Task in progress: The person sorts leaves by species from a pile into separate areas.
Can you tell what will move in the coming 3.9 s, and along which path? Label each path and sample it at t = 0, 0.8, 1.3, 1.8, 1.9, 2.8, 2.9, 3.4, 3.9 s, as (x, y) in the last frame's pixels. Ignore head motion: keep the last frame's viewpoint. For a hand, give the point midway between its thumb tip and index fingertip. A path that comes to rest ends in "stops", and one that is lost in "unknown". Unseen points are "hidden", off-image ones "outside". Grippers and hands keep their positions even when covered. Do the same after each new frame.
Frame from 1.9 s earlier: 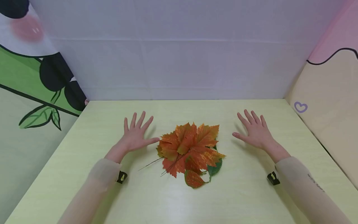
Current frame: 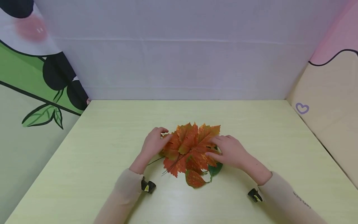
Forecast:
small orange leaf: (193, 166) (193, 166) (192, 163) (195, 161) (196, 160) (222, 140) (225, 138) (235, 128) (245, 120)
right hand: (202, 150) (194, 165) (192, 165) (194, 160) (195, 159) (217, 139) (221, 137) (231, 125) (240, 117)

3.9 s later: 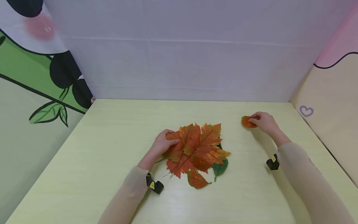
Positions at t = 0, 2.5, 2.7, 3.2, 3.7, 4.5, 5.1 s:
small orange leaf: (248, 122) hidden (273, 114) stops

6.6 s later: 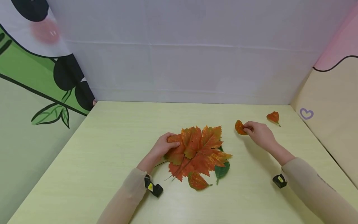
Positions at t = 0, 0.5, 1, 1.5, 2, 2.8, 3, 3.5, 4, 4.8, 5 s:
small orange leaf: (241, 128) (253, 122) (257, 118) (265, 116) stops
right hand: (238, 129) (249, 123) (254, 118) (263, 116) (266, 117) (268, 116) (261, 116) (240, 122) (220, 134) (199, 174) (198, 179)

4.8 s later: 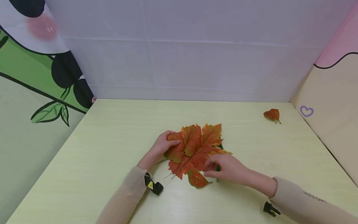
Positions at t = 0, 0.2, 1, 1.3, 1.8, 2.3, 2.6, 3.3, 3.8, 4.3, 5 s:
small orange leaf: (197, 179) (197, 179) (195, 180) (199, 171) (210, 158) (224, 141) (230, 134) (239, 129) (248, 122) (255, 117) (263, 116)
right hand: (199, 172) (198, 176) (196, 182) (200, 174) (211, 159) (224, 144) (229, 137) (240, 131) (247, 123) (254, 118) (262, 116)

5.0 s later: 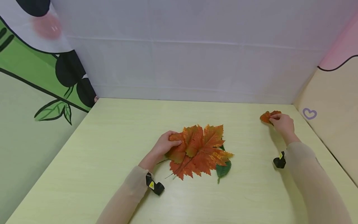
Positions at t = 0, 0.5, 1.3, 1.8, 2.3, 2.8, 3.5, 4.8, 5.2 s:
green oval leaf: (224, 169) (224, 169) (224, 169) (224, 169) (222, 171) (224, 170) (233, 167) (251, 151) (261, 145)
green oval leaf: hidden hidden hidden hidden hidden (219, 172) (228, 174) stops
right hand: (264, 118) (263, 119) (253, 130) (233, 147) (222, 160) (220, 160) (225, 159) (247, 147) (255, 140)

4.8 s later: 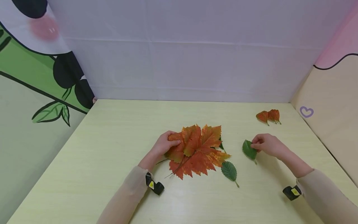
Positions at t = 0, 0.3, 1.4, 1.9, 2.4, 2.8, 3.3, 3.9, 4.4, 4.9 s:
green oval leaf: (249, 149) (259, 143) hidden hidden (287, 133) stops
dark green lobed leaf: (221, 145) (221, 145) (221, 145) (221, 145) (221, 145) (221, 145) (221, 145) (221, 145) (221, 141) (223, 138)
right hand: (245, 146) (254, 138) unknown

